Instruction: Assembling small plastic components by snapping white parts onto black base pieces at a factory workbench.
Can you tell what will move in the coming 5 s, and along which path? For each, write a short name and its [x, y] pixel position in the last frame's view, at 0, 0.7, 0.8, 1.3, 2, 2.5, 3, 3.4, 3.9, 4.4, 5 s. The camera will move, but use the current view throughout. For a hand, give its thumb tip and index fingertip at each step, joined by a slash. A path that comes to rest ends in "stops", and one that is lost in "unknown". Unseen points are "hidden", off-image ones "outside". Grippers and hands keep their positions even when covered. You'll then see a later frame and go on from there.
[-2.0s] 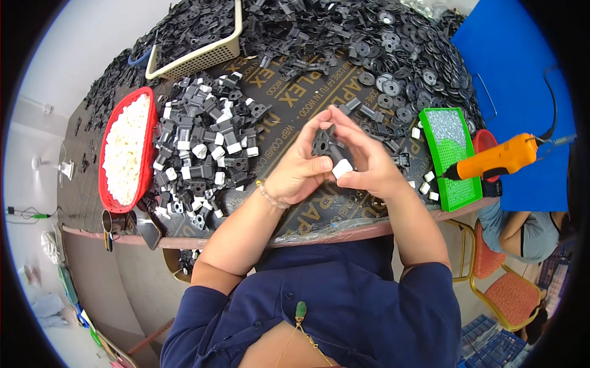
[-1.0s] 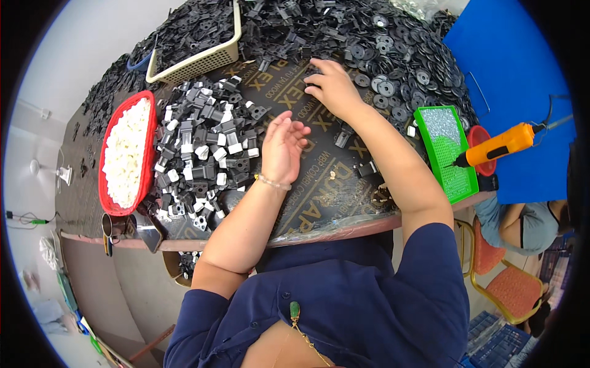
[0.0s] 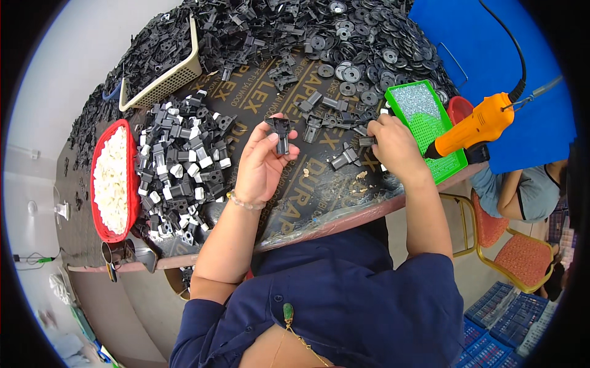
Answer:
black plastic bracket half: [280, 133] [290, 135] [289, 137] [292, 139] [309, 146] [285, 129] [282, 131] [281, 138] [279, 138] [299, 138] hidden
black plastic bracket half: [367, 141] [312, 115] [306, 128] [308, 136] [321, 141] [289, 126] [285, 127] [284, 134] [283, 134] [304, 135] hidden
white plastic cap: [384, 112] [384, 112] [384, 112] [384, 112] [384, 112] [384, 114] [383, 115] [322, 144] [307, 144] [303, 162] hidden
left hand: [273, 136]/[279, 117] [286, 140]/[288, 118] [287, 140]/[289, 118] [285, 141]/[289, 126] [307, 158]/[309, 144] [291, 143]/[292, 133] [288, 143]/[276, 118] [291, 145]/[276, 118] [295, 146]/[277, 119] [279, 142]/[299, 118] [245, 125]/[266, 116]
right hand: [376, 144]/[374, 134] [328, 132]/[322, 105] [319, 145]/[309, 108] [309, 146]/[306, 118] [316, 149]/[318, 136] [381, 120]/[388, 112] [385, 120]/[388, 115] [324, 147]/[319, 132] [309, 147]/[308, 137] [298, 174]/[290, 117] [181, 161]/[162, 124]

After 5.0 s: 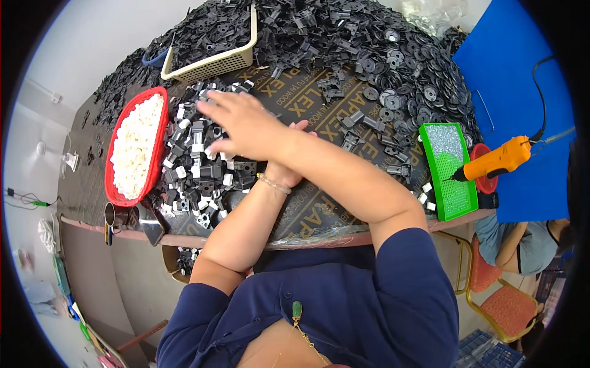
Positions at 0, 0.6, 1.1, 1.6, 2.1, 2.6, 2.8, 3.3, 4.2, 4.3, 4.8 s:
black plastic bracket half: hidden [341, 142] [321, 145] [325, 147] [335, 153] [336, 151] [334, 155] [347, 166] [331, 145] [329, 145] [321, 147]
black plastic bracket half: hidden hidden hidden [391, 152] [349, 151] [344, 155] [340, 154] [356, 163] [336, 143] [334, 143] [325, 144]
white plastic cap: [422, 198] [422, 198] [422, 198] [422, 198] [422, 198] [422, 198] [422, 198] [422, 198] [415, 183] [403, 177] [351, 159]
left hand: [288, 125]/[308, 122] [335, 152]/[333, 131] [319, 140]/[319, 134] [320, 141]/[327, 130] [330, 150]/[334, 134] [333, 153]/[339, 138] [332, 150]/[339, 136] [346, 176]/[348, 162] [332, 159]/[331, 137] [331, 158]/[328, 134] [332, 156]/[322, 128]
right hand: [220, 143]/[210, 102] [353, 148]/[355, 138] [404, 163]/[410, 156] [393, 157]/[400, 153] [347, 168]/[352, 135] [340, 171]/[347, 139] [343, 170]/[347, 142] [360, 171]/[362, 159] [415, 188]/[413, 178] [401, 183]/[396, 173] [349, 163]/[350, 150]

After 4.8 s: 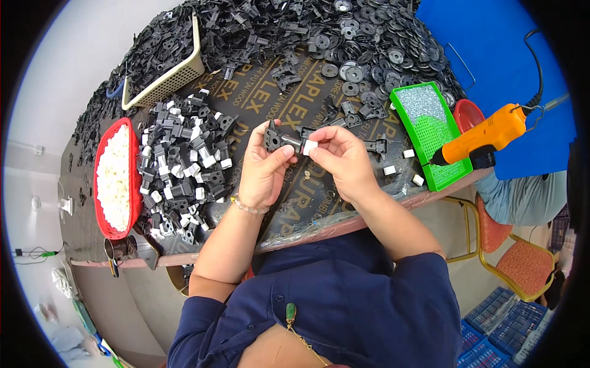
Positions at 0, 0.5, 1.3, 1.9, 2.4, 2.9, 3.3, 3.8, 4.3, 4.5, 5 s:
black plastic bracket half: [279, 141] [294, 149] hidden hidden hidden hidden hidden hidden hidden hidden hidden
black plastic bracket half: [283, 137] [301, 143] hidden hidden hidden hidden hidden hidden hidden hidden hidden
white plastic cap: [310, 147] [308, 170] hidden hidden hidden hidden hidden hidden hidden hidden hidden
black plastic bracket half: hidden hidden hidden hidden [364, 109] [349, 109] [309, 150] [281, 136] [285, 134] stops
black plastic bracket half: [375, 146] [375, 146] [375, 146] [375, 146] [375, 146] [375, 146] [375, 146] [375, 146] [372, 129] [314, 137] [296, 129]
left hand: [292, 148]/[277, 121] [299, 163]/[291, 118] [247, 124]/[267, 119] [265, 128]/[280, 121] [263, 127]/[276, 117] [287, 131]/[299, 120] [306, 154]/[310, 134] [287, 140]/[287, 125] [278, 134]/[285, 117] [287, 140]/[282, 116] [291, 144]/[279, 121]
right hand: [312, 151]/[310, 138] [307, 173]/[311, 124] [174, 169]/[156, 134] [377, 114]/[368, 99] [363, 116]/[365, 99] [350, 118]/[347, 92] [333, 144]/[322, 122] [380, 165]/[388, 145] [368, 131]/[367, 119] [330, 134]/[324, 120] [303, 139]/[293, 118]

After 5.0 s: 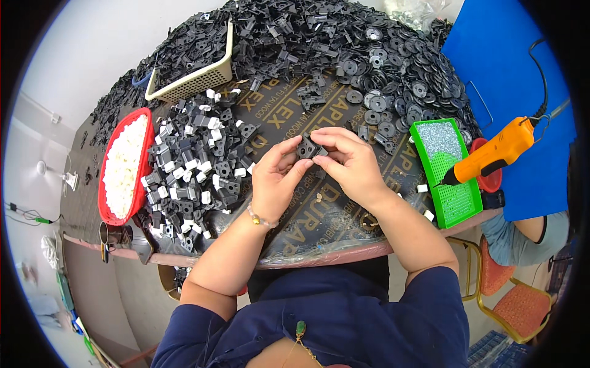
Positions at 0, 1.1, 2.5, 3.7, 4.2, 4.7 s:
black plastic bracket half: [305, 149] [309, 160] [314, 159] [288, 151] [302, 133] hidden
black plastic bracket half: [314, 148] [330, 153] [321, 153] [293, 147] [307, 129] hidden
white plastic cap: [399, 195] hidden hidden [313, 159] [307, 153] hidden
left hand: [307, 164]/[298, 138] [301, 156]/[308, 136] [311, 169]/[309, 157] [301, 157]/[280, 137] [280, 141]/[296, 132] [274, 139]/[293, 138]
right hand: [320, 159]/[313, 137] [320, 164]/[317, 142] [324, 160]/[324, 148] [315, 160]/[314, 152] [299, 170]/[298, 119] [197, 123]/[195, 92]

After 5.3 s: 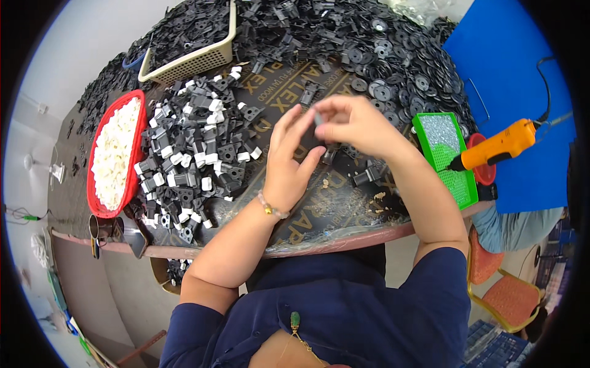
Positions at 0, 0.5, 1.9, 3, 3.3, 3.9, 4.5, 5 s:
black plastic bracket half: [316, 118] [301, 136] [332, 151] [307, 140] [296, 136] [310, 126] hidden hidden
black plastic bracket half: hidden [353, 148] [350, 148] [311, 137] [300, 133] [314, 124] hidden hidden
white plastic cap: [424, 177] [424, 177] [424, 177] [384, 159] [333, 145] [324, 148] [207, 109] hidden
left hand: [317, 146]/[307, 114] [299, 137]/[299, 120] [329, 162]/[333, 142] [315, 147]/[307, 126] [312, 142]/[298, 125] [299, 132]/[321, 136] [283, 128]/[306, 130] [317, 146]/[319, 136]
right hand: [321, 128]/[314, 111] [353, 158]/[359, 141] [340, 156]/[339, 132] [384, 164]/[378, 148] [330, 149]/[328, 133] [317, 162]/[304, 106] [218, 111]/[214, 102] [421, 198]/[423, 190]

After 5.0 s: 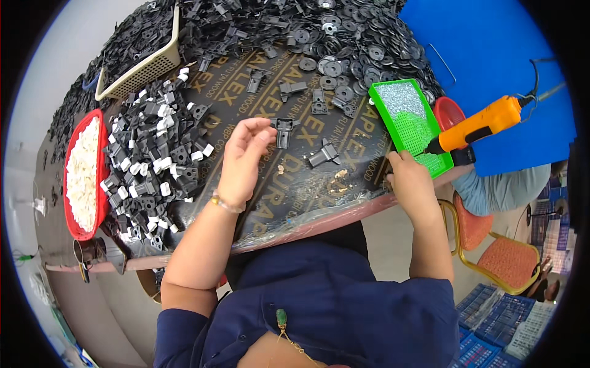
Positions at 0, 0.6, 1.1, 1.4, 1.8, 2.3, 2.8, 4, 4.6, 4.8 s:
black plastic bracket half: [284, 132] [272, 136] [256, 121] [248, 118] [259, 124] [270, 128] [271, 134] [270, 125] [234, 109] [228, 115]
black plastic bracket half: [319, 101] [319, 101] [319, 101] [321, 98] [306, 102] [281, 113] [279, 116] [275, 121] [238, 105] [232, 111]
left hand: [267, 133]/[269, 122] [265, 143]/[258, 133] [249, 132]/[252, 114] [240, 126]/[251, 114] [238, 124]/[246, 115] [263, 136]/[261, 118] [264, 133]/[266, 126] [271, 140]/[268, 126] [245, 126]/[244, 121] [242, 126]/[236, 117]
right hand: [390, 172]/[391, 163] [295, 102]/[297, 98] [323, 91]/[318, 82] [319, 108]/[327, 96] [311, 110]/[305, 97] [292, 118]/[280, 107] [285, 124]/[276, 101] [277, 120]/[276, 113] [299, 93]/[298, 82] [274, 133]/[271, 115]

